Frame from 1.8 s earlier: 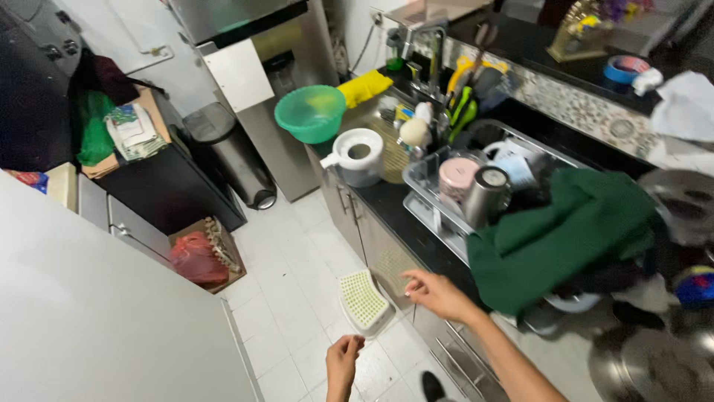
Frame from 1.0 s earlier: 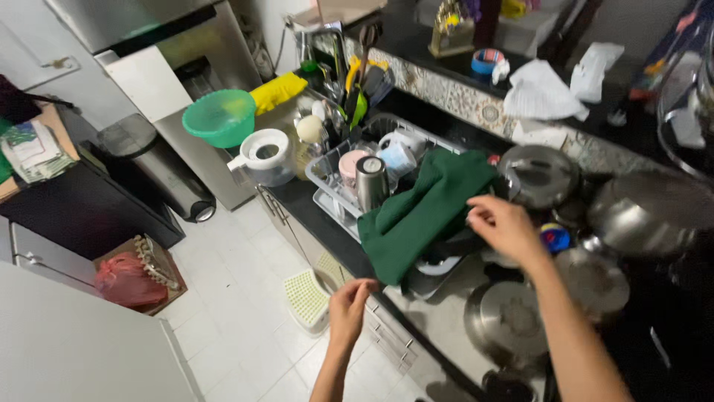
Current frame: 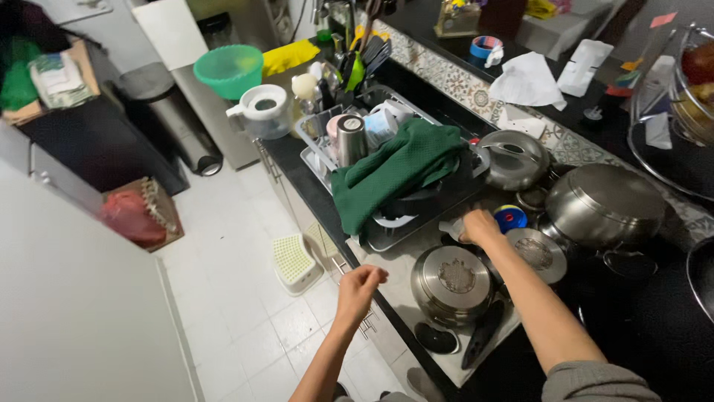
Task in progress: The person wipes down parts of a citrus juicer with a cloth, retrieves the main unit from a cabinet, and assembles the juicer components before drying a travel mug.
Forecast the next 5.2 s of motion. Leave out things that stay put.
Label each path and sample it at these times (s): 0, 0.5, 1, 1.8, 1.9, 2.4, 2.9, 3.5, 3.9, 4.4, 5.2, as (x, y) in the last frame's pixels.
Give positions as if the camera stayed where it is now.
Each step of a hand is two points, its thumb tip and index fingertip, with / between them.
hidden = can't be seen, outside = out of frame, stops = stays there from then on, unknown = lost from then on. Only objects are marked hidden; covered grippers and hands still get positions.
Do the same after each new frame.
dark green dish towel: (396, 170) (396, 170) (410, 160) (416, 136) (415, 142) (408, 191) (420, 185) (416, 189) (433, 174) stops
white juicer reamer with strainer: (455, 228) (478, 210) (464, 161) (444, 145) (436, 147) (428, 143) (448, 131) (436, 142) (387, 121) (291, 105) (284, 117)
clear juicer pitcher with white rim: (266, 112) (266, 112) (266, 112) (266, 112) (266, 112) (266, 112) (266, 112) (266, 112) (266, 112) (266, 112) (283, 128)
left hand: (382, 269)/(388, 272) (391, 259)/(395, 263) (403, 170)/(393, 159) (410, 129)/(405, 116) (397, 125)/(399, 118) (385, 149)/(405, 149) (416, 150)/(411, 167) (416, 167)/(393, 154) (352, 176)/(345, 171) (266, 131)/(254, 117) (263, 127)/(255, 116)
right hand: (460, 240)/(469, 227) (483, 218)/(484, 198) (467, 161)/(470, 149) (435, 144)/(444, 133) (430, 149)/(437, 137) (437, 169)/(456, 116) (439, 149)/(462, 122) (431, 153)/(449, 128) (388, 117)/(392, 108) (296, 99)/(299, 100) (287, 120)/(283, 111)

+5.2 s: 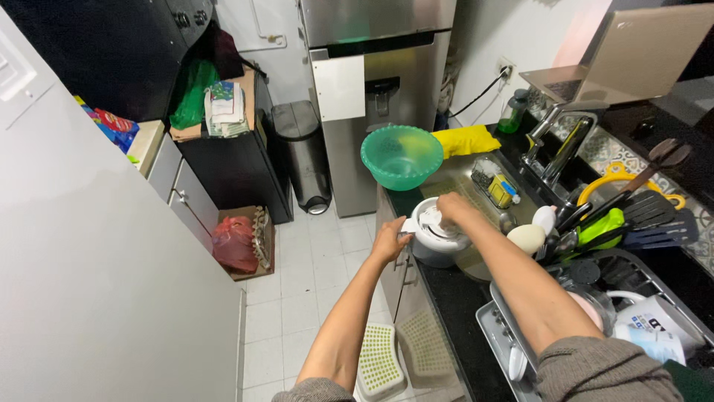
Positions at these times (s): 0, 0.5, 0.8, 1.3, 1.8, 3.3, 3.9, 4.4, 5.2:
white juicer reamer with strainer: (437, 223) (434, 217) (436, 220) (358, 227) (293, 247) (357, 291) (401, 307) (388, 296) (355, 288)
clear juicer pitcher with white rim: (435, 240) (436, 235) (434, 234) (354, 240) (291, 255) (354, 300) (398, 314) (385, 301) (353, 295)
white juicer motor base: hidden hidden hidden hidden hidden hidden hidden (454, 331) (421, 331)
wooden cabinet door: (426, 329) (426, 329) (426, 329) (424, 348) (422, 349) outside stops
left hand: (413, 235)/(405, 216) (423, 252)/(415, 253) (426, 248)/(426, 258) (339, 265)/(348, 275) (282, 285)/(293, 294) (341, 321)/(347, 331) (378, 327)/(379, 337) (369, 317)/(371, 327) (334, 312)/(339, 323)
right hand: (440, 227)/(437, 213) (438, 228)/(441, 205) (455, 215)/(465, 202) (396, 296)/(411, 286) (351, 301)/(369, 293) (390, 321)/(397, 328) (446, 320)/(435, 326) (472, 319)/(474, 320) (440, 318)/(442, 324)

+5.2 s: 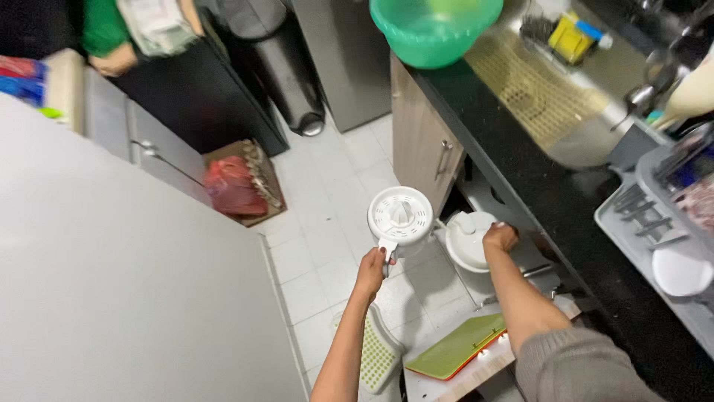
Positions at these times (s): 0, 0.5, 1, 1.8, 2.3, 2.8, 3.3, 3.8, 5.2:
white juicer reamer with strainer: (400, 213) (339, 143) (388, 76) (547, 19) (579, 43) (551, 69) (555, 72) (558, 81) (447, 155)
clear juicer pitcher with white rim: (402, 223) (346, 165) (393, 109) (548, 62) (570, 87) (545, 103) (550, 105) (553, 114) (448, 183)
white juicer motor base: (473, 240) (442, 240) (510, 154) (574, 152) (574, 152) (574, 152) (574, 152) (574, 152) (457, 224)
left hand: (382, 247)/(391, 257) (325, 199)/(340, 207) (361, 148)/(376, 160) (494, 72)/(501, 83) (515, 72)/(518, 81) (494, 55)/(494, 70) (486, 65)/(488, 89) (452, 119)/(468, 127) (411, 213)/(411, 207)
right hand: (493, 221)/(497, 227) (457, 206)/(455, 212) (544, 95)/(534, 98) outside (666, 32)/outside (584, 65)/(589, 24) (576, 71)/(580, 32) (574, 79)/(587, 32) (482, 118)/(467, 106)

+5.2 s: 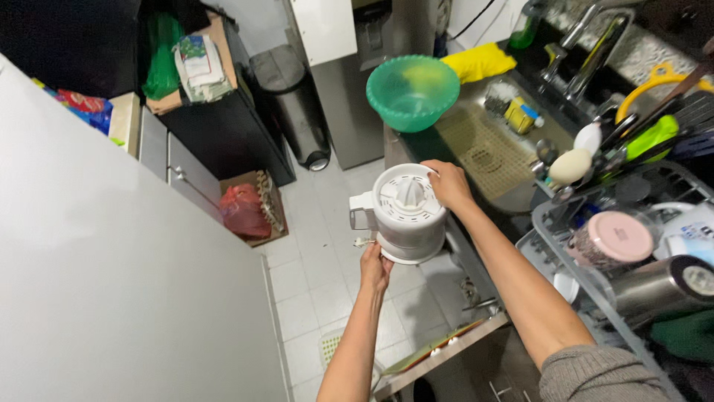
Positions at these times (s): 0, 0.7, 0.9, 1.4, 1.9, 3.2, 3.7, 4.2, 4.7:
white juicer reamer with strainer: (409, 194) (409, 254) (434, 253) (468, 249) (489, 267) (526, 254) (526, 254) hidden hidden
clear juicer pitcher with white rim: (408, 216) (405, 266) (428, 265) (460, 260) (480, 275) (514, 259) (514, 259) hidden hidden
white juicer motor base: (411, 246) (402, 285) (422, 285) (458, 276) (474, 287) (501, 265) (501, 265) hidden hidden
left hand: (381, 237)/(382, 232) (383, 275)/(385, 273) (405, 271)/(406, 269) (442, 266)/(445, 266) (458, 275)/(456, 278) (479, 287)/(480, 280) (462, 300)/(455, 287) (437, 274)/(425, 253) (445, 307)/(435, 282)
right hand: (429, 170)/(419, 162) (424, 240)/(421, 234) (445, 234)/(446, 235) (443, 230)/(457, 230) (464, 256)/(478, 245) (481, 277)/(479, 271) (461, 277)/(461, 272) (426, 259)/(424, 248) (458, 279)/(455, 265)

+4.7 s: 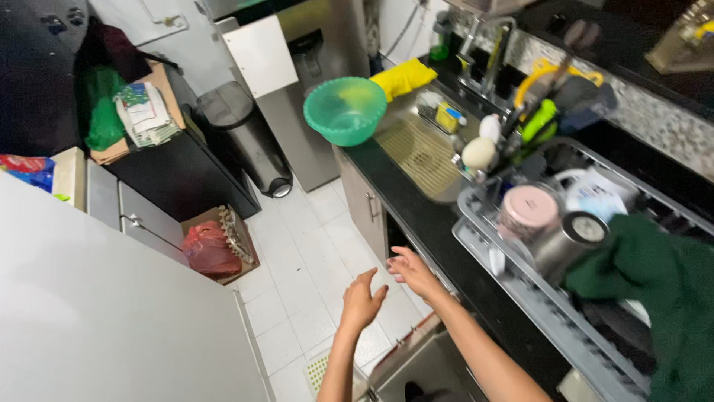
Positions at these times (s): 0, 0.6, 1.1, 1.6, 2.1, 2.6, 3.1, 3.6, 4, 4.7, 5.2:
dark green dish towel: (658, 290) (658, 290) (658, 290) (658, 290) (660, 277) (592, 355) (547, 376) (580, 352) (559, 349) (661, 312) (644, 317)
left hand: (385, 287)/(375, 268) (354, 338)/(355, 328) (406, 371)/(431, 354) outside outside/(569, 373) (655, 363)/(630, 307) (539, 334)/(522, 340) outside/(588, 378) (595, 393)/(584, 394) (526, 278)/(522, 281) (583, 239)/(550, 185)
right hand: (391, 260)/(390, 250) (424, 314)/(417, 299) (538, 372)/(520, 337) (638, 275)/(688, 215) outside (697, 386)/outside (659, 356)/(657, 381) (679, 321)/(654, 324) (599, 372)/(596, 322) outside outside

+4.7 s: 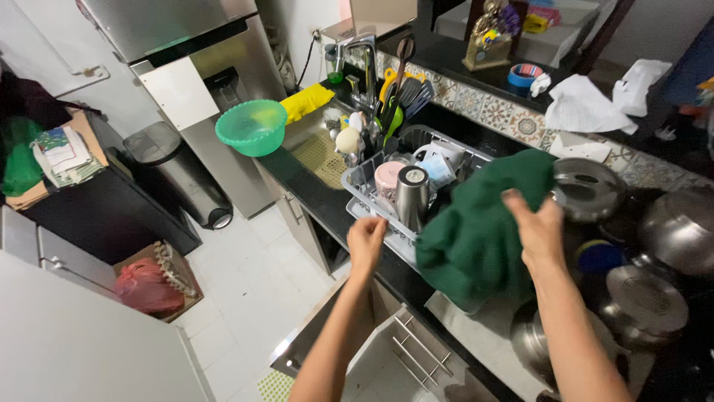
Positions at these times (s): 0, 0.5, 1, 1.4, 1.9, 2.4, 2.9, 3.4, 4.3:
dark green dish towel: (482, 229) (485, 239) (477, 242) (468, 210) (412, 206) (398, 214) (392, 214) (389, 221) (383, 246)
stainless steel travel mug: (412, 197) (412, 192) (388, 172) (385, 176) (369, 165) (359, 172) (346, 188) (345, 193) (331, 217)
left hand: (385, 220)/(384, 224) (425, 187)/(399, 153) (356, 150)/(344, 153) (345, 180)/(343, 178) (350, 189)/(339, 175) (342, 203)/(326, 187) (347, 215)/(322, 193) (327, 223)/(308, 197) (327, 207)/(316, 189)
right hand: (492, 181)/(526, 175) (502, 216)/(527, 198) (524, 180)/(532, 200) (506, 165)/(507, 176) (395, 170)/(416, 137) (360, 205)/(359, 167) (355, 211)/(354, 175) (371, 181)/(392, 158) (342, 201)/(343, 156)

